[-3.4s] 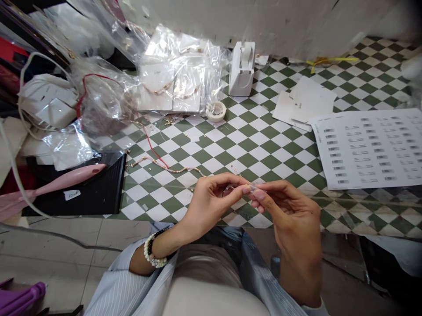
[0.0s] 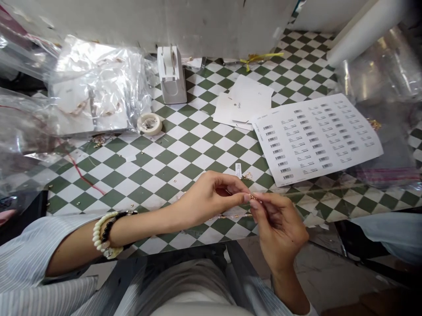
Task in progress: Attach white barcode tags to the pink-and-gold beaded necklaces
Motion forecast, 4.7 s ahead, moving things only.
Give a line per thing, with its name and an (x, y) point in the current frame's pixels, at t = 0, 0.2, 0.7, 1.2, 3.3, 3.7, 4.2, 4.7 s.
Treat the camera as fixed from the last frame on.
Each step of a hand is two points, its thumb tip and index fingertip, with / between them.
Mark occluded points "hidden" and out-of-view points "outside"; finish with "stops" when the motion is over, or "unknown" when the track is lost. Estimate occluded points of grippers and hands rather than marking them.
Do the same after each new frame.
pink-and-gold beaded necklace: (251, 195) (248, 194) (244, 191) (245, 192) (238, 190) (202, 165) (192, 156) (194, 168)
left hand: (259, 202)/(254, 204) (255, 197)/(248, 203) (245, 193)/(245, 199) (245, 194)/(245, 201) (231, 217)/(242, 139) (186, 174)/(194, 175) (168, 159)/(162, 180) (197, 180)/(204, 175)
right hand: (253, 203)/(256, 196) (251, 201)/(251, 196) (248, 198)/(244, 192) (246, 200)/(245, 194) (256, 179)/(259, 167) (229, 154)/(239, 146) (225, 152)/(232, 145) (205, 166)/(201, 157)

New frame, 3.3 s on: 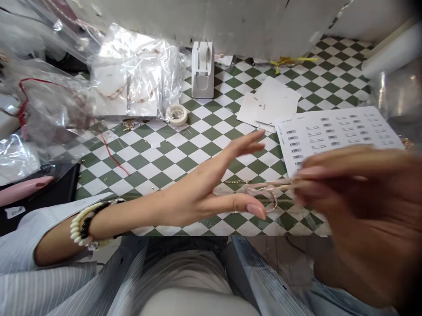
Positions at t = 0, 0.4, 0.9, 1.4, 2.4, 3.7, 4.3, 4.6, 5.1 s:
pink-and-gold beaded necklace: (270, 185) (235, 161) (224, 154) (224, 165) (225, 167) (217, 166) (216, 166) (216, 166) (213, 164)
left hand: (259, 210)/(283, 138) (217, 165)/(222, 167) (200, 149)/(190, 168) (224, 172)/(230, 169) (220, 157)/(218, 169) (212, 156)/(216, 168) (213, 157)/(215, 170) (214, 156)/(215, 171) (214, 156)/(219, 156)
right hand: (291, 177)/(297, 166) (262, 151)/(274, 145) (253, 150)/(262, 144) (232, 161)/(232, 151) (219, 173)/(224, 158) (229, 161)/(225, 155) (230, 163)/(227, 156) (230, 164)/(232, 152) (232, 162)/(234, 153)

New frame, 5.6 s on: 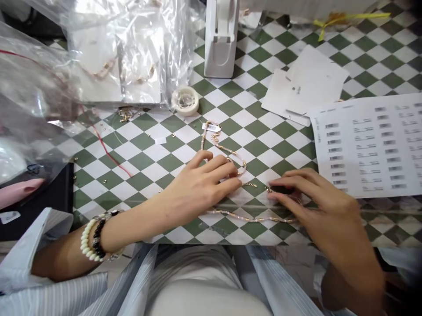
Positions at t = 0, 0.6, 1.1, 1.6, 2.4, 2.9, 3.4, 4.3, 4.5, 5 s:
pink-and-gold beaded necklace: (245, 219) (232, 220) (230, 223) (229, 224) (220, 211) (219, 212) (224, 211) stops
left hand: (232, 183)/(238, 185) (251, 248)/(253, 244) (250, 232)/(244, 234) (243, 238)/(239, 242) (209, 210)/(213, 195) (204, 223)/(208, 209) (223, 230)/(227, 231) (226, 226)/(229, 235) (225, 227)/(228, 232) (202, 212)/(212, 200)
right hand: (277, 193)/(275, 189) (258, 245)/(247, 247) (246, 228)/(244, 234) (245, 237)/(238, 242) (236, 200)/(231, 198) (236, 204)/(226, 200) (235, 242)/(226, 240) unknown

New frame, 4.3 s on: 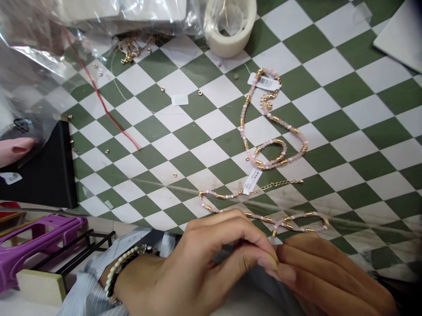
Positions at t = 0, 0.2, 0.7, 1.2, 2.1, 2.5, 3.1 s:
pink-and-gold beaded necklace: (264, 219) (264, 218) (262, 215) (258, 213) (252, 213) stops
left hand: (275, 249)/(282, 266) (276, 253)/(281, 262) (231, 212)/(247, 198) (257, 188)/(242, 183) (244, 189)/(241, 193) stops

